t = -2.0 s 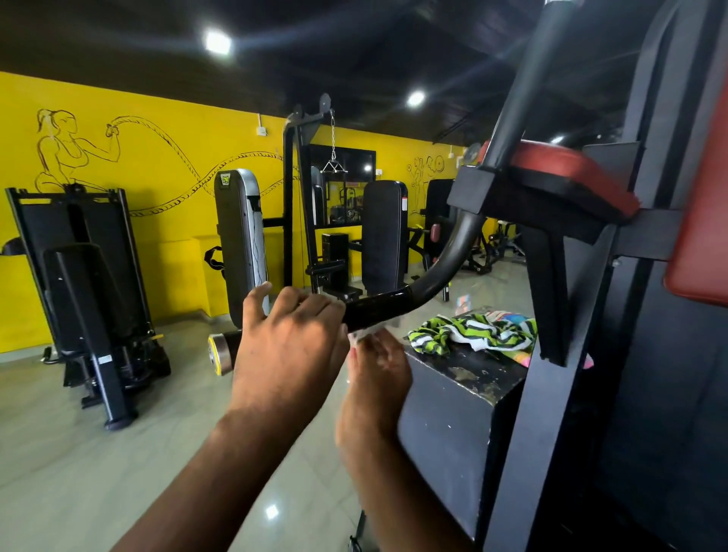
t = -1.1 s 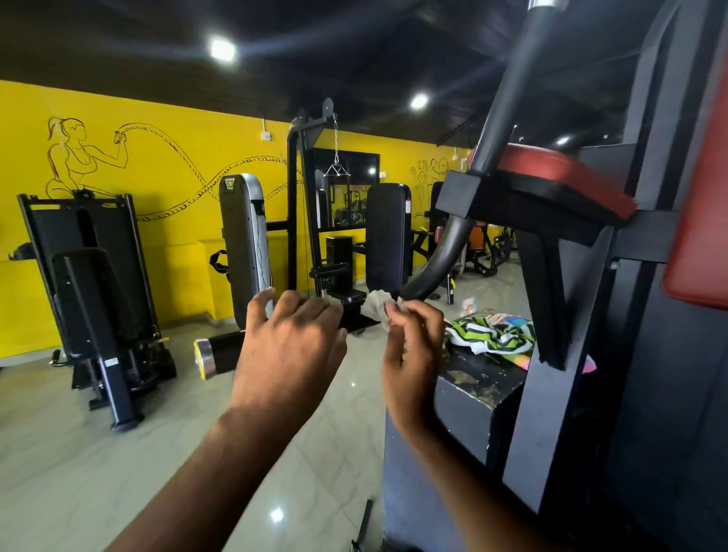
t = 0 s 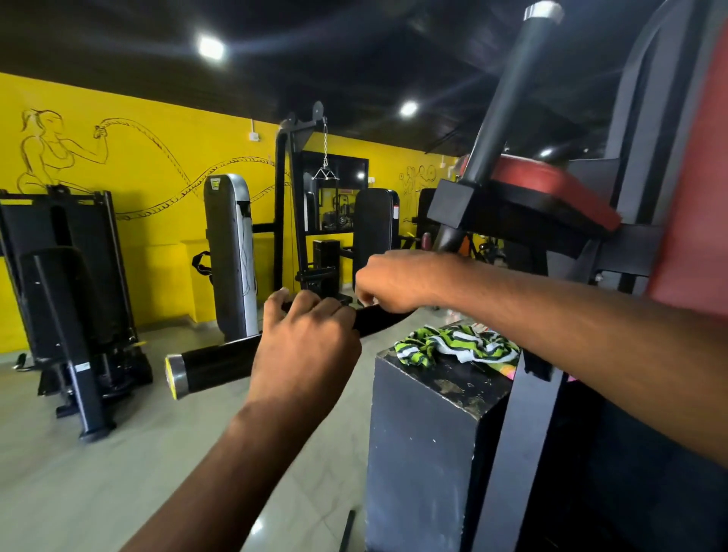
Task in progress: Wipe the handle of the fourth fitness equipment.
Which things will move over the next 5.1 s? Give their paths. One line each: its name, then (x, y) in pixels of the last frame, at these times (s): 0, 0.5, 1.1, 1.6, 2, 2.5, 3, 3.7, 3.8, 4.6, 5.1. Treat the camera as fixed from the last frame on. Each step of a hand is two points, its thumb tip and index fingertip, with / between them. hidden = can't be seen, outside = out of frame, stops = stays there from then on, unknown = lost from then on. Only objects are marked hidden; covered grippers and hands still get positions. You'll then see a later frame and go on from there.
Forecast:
crumpled white wipe: (388, 302) (402, 299) (402, 284) (398, 306) (415, 280) (420, 268) (429, 290) (424, 254) (419, 263) (443, 272) (433, 253)
left hand: (340, 334)/(341, 331) (358, 330)/(352, 323) (361, 328)/(355, 321) (367, 333)/(362, 320) (367, 329)/(363, 319) (372, 326)/(367, 318) (378, 324)/(373, 315) (373, 329)/(372, 317) stops
right hand: (390, 289)/(387, 297) (413, 315)/(412, 295) (407, 304)/(403, 291) (420, 310)/(415, 288) (443, 277)/(414, 253) (438, 285)/(422, 264) (422, 300)/(423, 285) (446, 260)/(445, 245) (436, 271)/(434, 249) (456, 277)/(454, 259) (441, 258)/(424, 248)

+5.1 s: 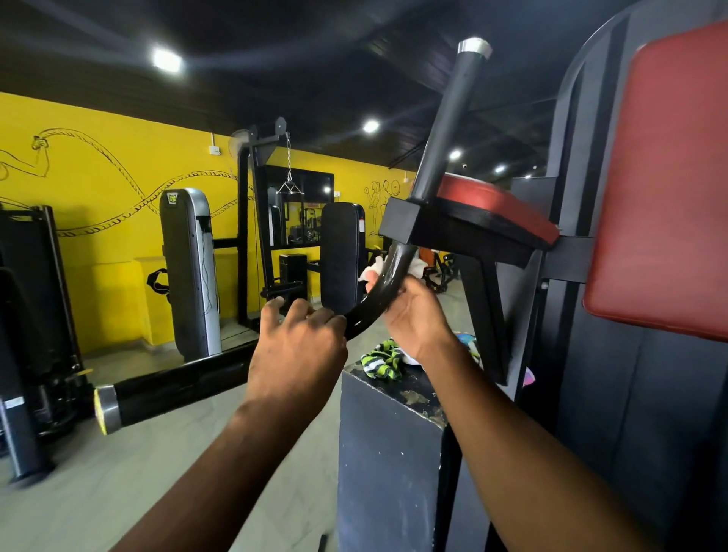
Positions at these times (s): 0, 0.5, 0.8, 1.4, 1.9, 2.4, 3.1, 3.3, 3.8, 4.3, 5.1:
crumpled white wipe: (387, 269) (391, 307) (384, 297) (371, 269) (434, 198) (419, 171) (445, 187) (442, 189) (399, 167) (443, 156) (468, 118)
left hand: (328, 351)/(329, 332) (324, 356)/(330, 331) (320, 360)/(327, 333) (333, 349)/(333, 336) (388, 246)/(385, 229) (410, 224)/(392, 205) stops
right hand: (394, 273)/(378, 264) (369, 326)/(365, 319) (382, 314)/(378, 299) (390, 302)/(376, 292) (457, 205)/(440, 170) (442, 182)/(409, 178) (447, 191)/(448, 172) (448, 188)/(439, 190) (431, 179)/(411, 169) (449, 182)/(441, 157) (460, 141)/(441, 116)

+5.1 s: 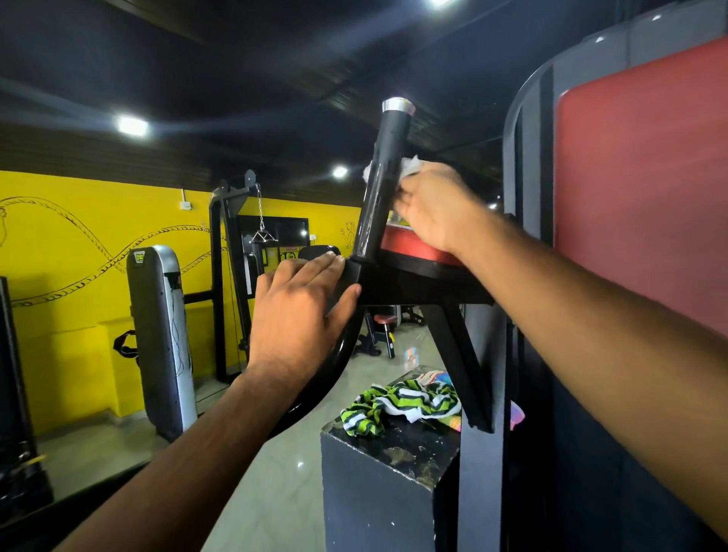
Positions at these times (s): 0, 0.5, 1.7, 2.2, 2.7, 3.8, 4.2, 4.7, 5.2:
crumpled white wipe: (403, 171) (382, 172) (411, 141) (376, 134) (348, 173) (397, 190) (354, 237) (363, 162) (412, 280)
left hand: (355, 285)/(334, 259) (353, 287)/(334, 262) (352, 287)/(334, 262) (352, 287)/(334, 261) (351, 288)/(334, 261) (353, 288)/(335, 261) (351, 289)/(333, 261) (351, 289)/(334, 260) (385, 319)/(379, 286)
right hand: (398, 193)/(377, 170) (392, 190)/(384, 176) (408, 160)/(395, 151) (396, 151)/(389, 140) (381, 211)/(369, 197) (399, 207)/(395, 205) (383, 248)/(363, 238) (389, 178)/(378, 165) (435, 269)/(412, 279)

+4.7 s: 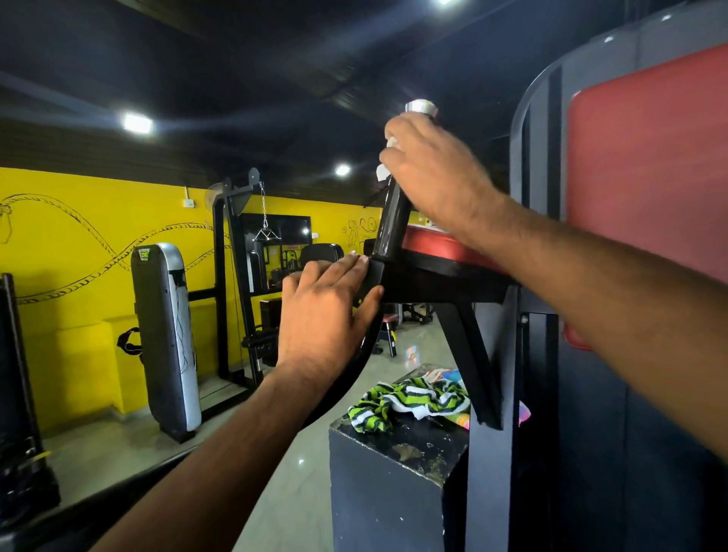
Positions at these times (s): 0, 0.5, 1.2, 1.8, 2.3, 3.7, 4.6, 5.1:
crumpled white wipe: (386, 163) (435, 279) outside hidden hidden hidden hidden hidden
left hand: (375, 288)/(357, 259) (410, 317)/(403, 285) outside unknown
right hand: (411, 179)/(400, 166) (459, 268)/(436, 278) unknown

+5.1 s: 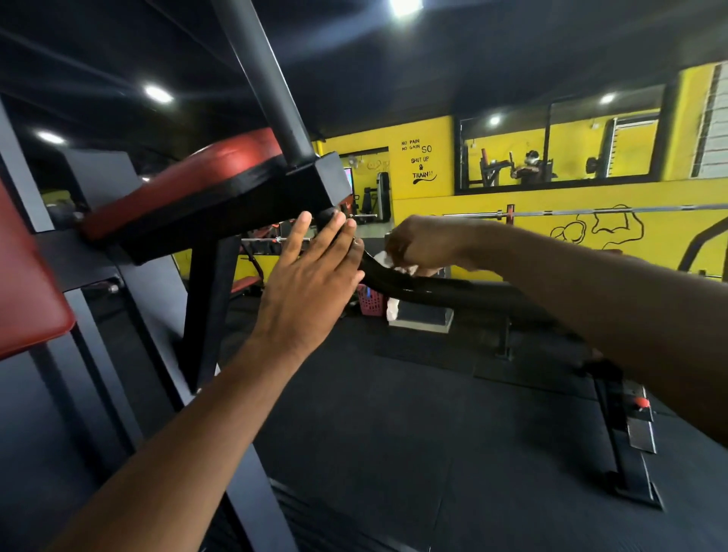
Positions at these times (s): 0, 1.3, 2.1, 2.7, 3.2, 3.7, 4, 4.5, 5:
crumpled white wipe: (390, 262) (410, 271) (388, 274) (400, 256) (418, 268) (433, 278) (438, 275) (428, 311) (468, 303)
left hand: (355, 266)/(347, 231) (358, 262)/(354, 231) (354, 262)/(356, 233) (354, 261)/(358, 235) (360, 266)/(363, 245) (370, 274)/(373, 252) (375, 279)/(376, 255) (376, 278)/(377, 254) (381, 284)/(382, 256)
right hand: (406, 260)/(391, 266) (407, 306)/(398, 286) (376, 298)/(380, 286) (386, 285)/(393, 265) (412, 276)/(403, 260) (428, 274)/(427, 270) (436, 307)/(426, 285) (423, 305)/(426, 293) (445, 309)/(452, 308)

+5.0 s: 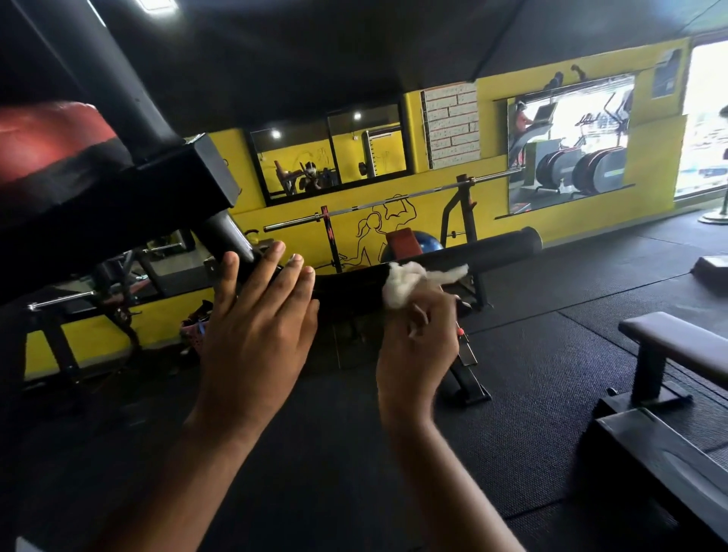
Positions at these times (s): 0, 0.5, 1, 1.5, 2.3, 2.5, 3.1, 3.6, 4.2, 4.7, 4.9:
crumpled white wipe: (409, 282) (383, 265) (381, 253) (393, 252) (412, 290) (444, 291) (413, 260) (408, 257) (420, 271) (430, 281) (463, 283)
left hand: (307, 294)/(294, 263) (311, 296)/(297, 267) (322, 295)/(312, 269) (337, 294)/(326, 270) (343, 295)/(335, 268) (346, 295)/(335, 268) (361, 290)/(350, 266) (372, 291)/(364, 266) (393, 285)/(386, 262) (401, 282)/(392, 256) (400, 284)/(392, 256)
right hand: (386, 297)/(396, 293) (376, 296)/(372, 273) (390, 250)/(375, 246) (404, 254)/(387, 249) (387, 296)/(384, 280) (416, 292)/(419, 282) (423, 283)/(417, 263) (441, 251)/(417, 244) (436, 248)/(416, 246) (436, 293)/(433, 287) (442, 288)/(444, 286)

